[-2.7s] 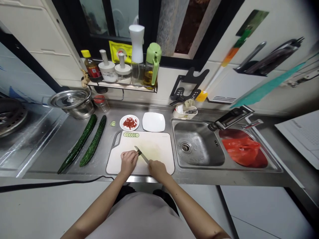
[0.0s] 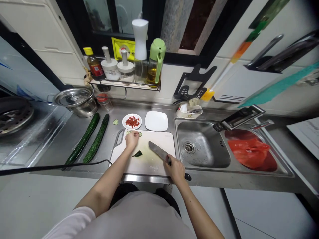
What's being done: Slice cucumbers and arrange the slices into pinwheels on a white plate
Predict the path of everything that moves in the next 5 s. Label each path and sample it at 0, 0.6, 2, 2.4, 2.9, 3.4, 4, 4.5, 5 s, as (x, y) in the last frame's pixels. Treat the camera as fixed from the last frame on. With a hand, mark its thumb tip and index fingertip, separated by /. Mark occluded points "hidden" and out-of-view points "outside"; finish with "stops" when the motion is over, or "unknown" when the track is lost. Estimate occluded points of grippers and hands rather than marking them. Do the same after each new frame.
kitchen knife with black handle: (162, 155) (162, 153) (147, 156) (145, 156) (146, 158) (148, 161) (146, 159) (143, 155) (141, 154)
left hand: (139, 134)/(138, 134) (139, 134)/(141, 134) (139, 155)/(140, 153) stops
right hand: (167, 161)/(168, 156) (166, 160)/(167, 156) (152, 162)/(152, 164) (150, 163)/(151, 164) (151, 166)/(151, 166) (155, 170)/(154, 170) (151, 165)/(150, 165) (148, 161)/(147, 161) (147, 159)/(146, 160)

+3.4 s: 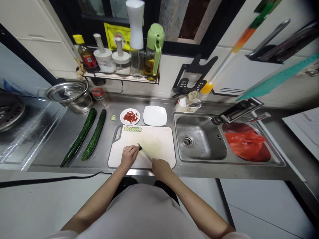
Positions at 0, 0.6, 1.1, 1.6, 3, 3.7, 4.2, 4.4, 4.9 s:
kitchen knife with black handle: (148, 155) (145, 153) (142, 150) (141, 148) (142, 150) (139, 145) (147, 154) (148, 154) (152, 152)
left hand: (138, 150)/(139, 148) (138, 150)/(139, 148) (138, 149)/(139, 148) (137, 149)/(139, 148) (137, 149)/(139, 148) (137, 149)/(139, 148) (137, 149)/(139, 148) (137, 149)/(139, 148) (135, 147)/(135, 142)
right hand: (155, 164)/(153, 164) (150, 160)/(149, 159) (147, 155)/(147, 155) (146, 153)/(145, 154) (147, 155)/(146, 155) (145, 151)/(144, 152) (152, 160)/(151, 161) (155, 160)/(154, 161) (159, 158)/(159, 150)

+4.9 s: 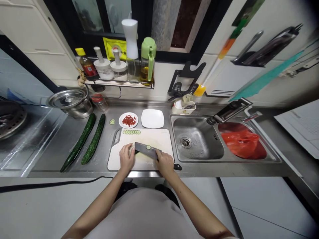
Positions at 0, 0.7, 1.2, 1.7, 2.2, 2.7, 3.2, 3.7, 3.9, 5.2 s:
kitchen knife with black handle: (151, 153) (153, 152) (159, 151) (159, 151) (160, 149) (159, 148) (159, 147) stops
short cucumber end piece: (136, 151) (136, 152) (136, 152) (136, 152) (137, 151) (131, 143) (117, 129) (110, 126) stops
thin cucumber slice: (149, 147) (147, 146) (140, 133) stops
left hand: (133, 149)/(133, 144) (146, 144)/(146, 143) (138, 132)/(138, 132) (139, 132)/(140, 133) (138, 143)/(137, 140) (133, 144)/(132, 141) (120, 131)/(118, 126) (113, 126)/(110, 124) (113, 127)/(109, 124) (139, 133)/(141, 130)
right hand: (157, 159)/(157, 151) (157, 158)/(156, 148) (164, 158)/(165, 150) (165, 158)/(165, 151) (165, 156)/(165, 149) (164, 155)/(164, 151) stops

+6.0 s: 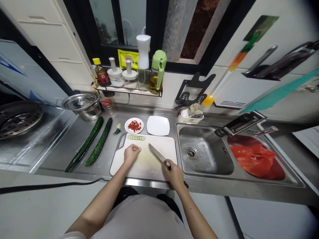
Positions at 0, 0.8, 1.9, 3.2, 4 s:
kitchen knife with black handle: (161, 157) (151, 164) (150, 162) stops
right hand: (165, 165)/(166, 161) (158, 169)/(159, 171) (160, 167)/(159, 168) (159, 167)/(156, 167) (158, 167)/(155, 167)

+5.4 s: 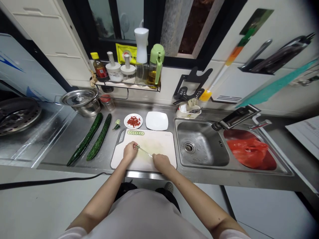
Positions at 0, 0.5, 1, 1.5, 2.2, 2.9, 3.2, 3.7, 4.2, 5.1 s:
kitchen knife with black handle: (149, 155) (149, 152) (157, 155) (156, 154) (157, 153) (160, 154) (160, 153) (157, 156) (153, 156) (153, 157)
thin cucumber slice: (143, 133) (143, 133) (143, 133) (143, 133) (143, 133) (143, 133) (144, 135) (143, 147) stops
thin cucumber slice: (138, 147) (138, 146) (133, 142) (128, 137) stops
left hand: (136, 148)/(137, 146) (135, 148)/(137, 145) (133, 142)/(132, 142) (127, 137)/(126, 135) (132, 134)/(132, 133) (142, 134)/(143, 132) (142, 135)/(143, 135) (140, 146)/(142, 145) stops
right hand: (158, 159)/(155, 159) (159, 156)/(156, 156) (162, 160)/(162, 162) (162, 159)/(162, 161) (163, 158)/(163, 160) (165, 158)/(165, 161) (165, 158)/(165, 161) (162, 160)/(162, 163) (159, 161)/(160, 164) (161, 164)/(159, 164)

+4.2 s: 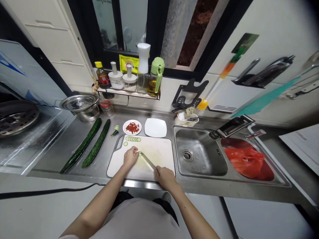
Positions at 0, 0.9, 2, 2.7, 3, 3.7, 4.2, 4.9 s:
kitchen knife with black handle: (151, 164) (151, 165) (151, 166) (150, 163) (150, 164) (150, 163) (150, 160) (158, 165)
right hand: (158, 170)/(158, 172) (159, 172)/(157, 172) (159, 172)/(157, 172) (158, 171)/(155, 171) (157, 172)/(156, 171) (158, 171)/(155, 170) (160, 164)/(158, 165) (163, 171)/(163, 173)

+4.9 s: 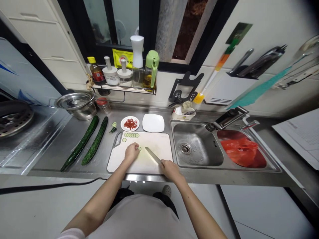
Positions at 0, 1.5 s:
thin cucumber slice: (140, 149) (123, 141)
left hand: (137, 149)/(139, 147) (122, 141)/(122, 141)

